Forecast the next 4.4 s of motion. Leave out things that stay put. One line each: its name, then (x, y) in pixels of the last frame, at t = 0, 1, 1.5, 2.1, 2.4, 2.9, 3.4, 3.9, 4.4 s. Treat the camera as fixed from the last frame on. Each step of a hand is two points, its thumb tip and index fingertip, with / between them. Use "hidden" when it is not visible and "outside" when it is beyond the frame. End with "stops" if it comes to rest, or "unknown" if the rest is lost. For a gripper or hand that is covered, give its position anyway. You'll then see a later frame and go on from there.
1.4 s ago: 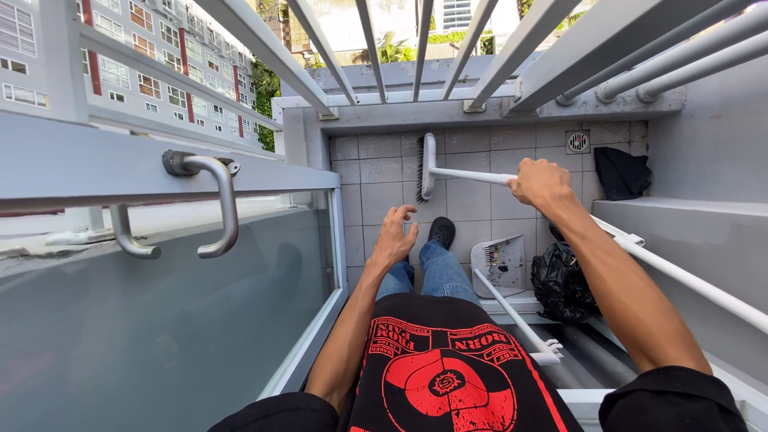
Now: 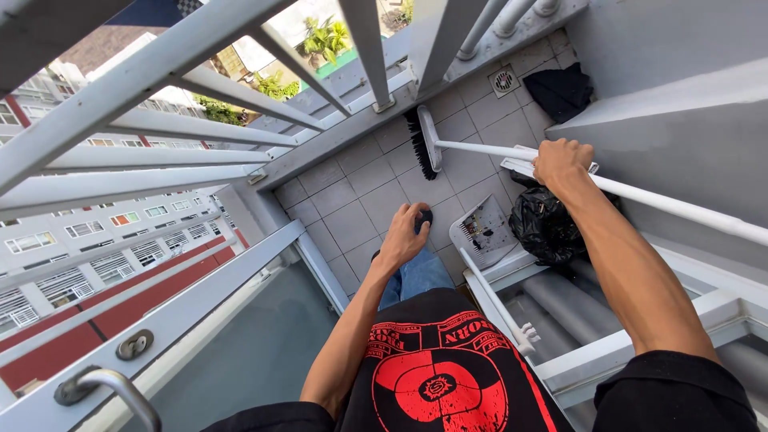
white long-handled scrub broom with black bristles: (466, 146) (468, 155) (480, 145) (524, 119) (495, 138) (486, 152) (523, 128) (528, 121) (456, 166)
left hand: (428, 223)/(427, 206) (452, 213)/(452, 196) (450, 211)/(451, 194) (457, 210)/(457, 193) (458, 210)/(457, 193) (457, 213)/(459, 195) (463, 214)/(466, 197) (462, 214)/(464, 197) (448, 216)/(449, 197)
right hand: (537, 164)/(548, 162) (523, 158)/(535, 153) (548, 155)/(563, 160) (572, 143)/(576, 147) (562, 142)/(583, 143) (553, 166)/(568, 167) (580, 149)/(592, 160) (573, 145)/(588, 151) (486, 170)/(495, 165)

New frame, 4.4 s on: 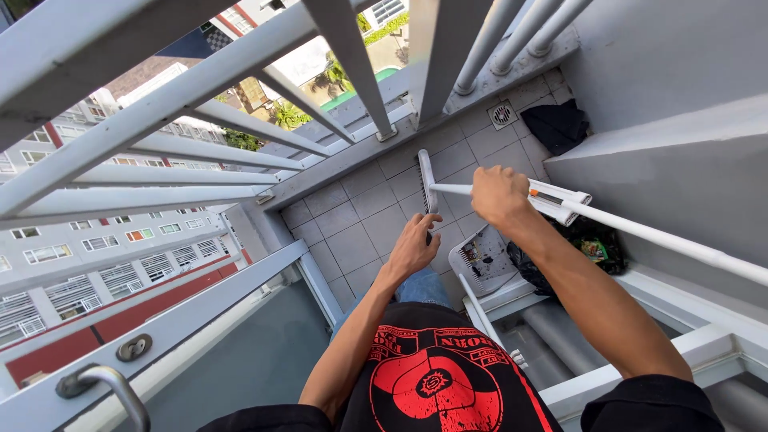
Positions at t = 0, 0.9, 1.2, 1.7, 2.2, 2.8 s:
white long-handled scrub broom with black bristles: (446, 188) (314, 318) (310, 353) (331, 342) (392, 293) (392, 292)
left hand: (438, 236)/(439, 218) (346, 312)/(343, 297) (346, 346)/(344, 336) (389, 356)/(383, 355) (449, 319)/(433, 321) (456, 324)/(450, 324)
right hand: (475, 194)/(484, 189) (319, 337)/(328, 317) (323, 370)/(331, 367) (353, 387)/(372, 397) (403, 355)/(422, 365) (413, 364)/(434, 373)

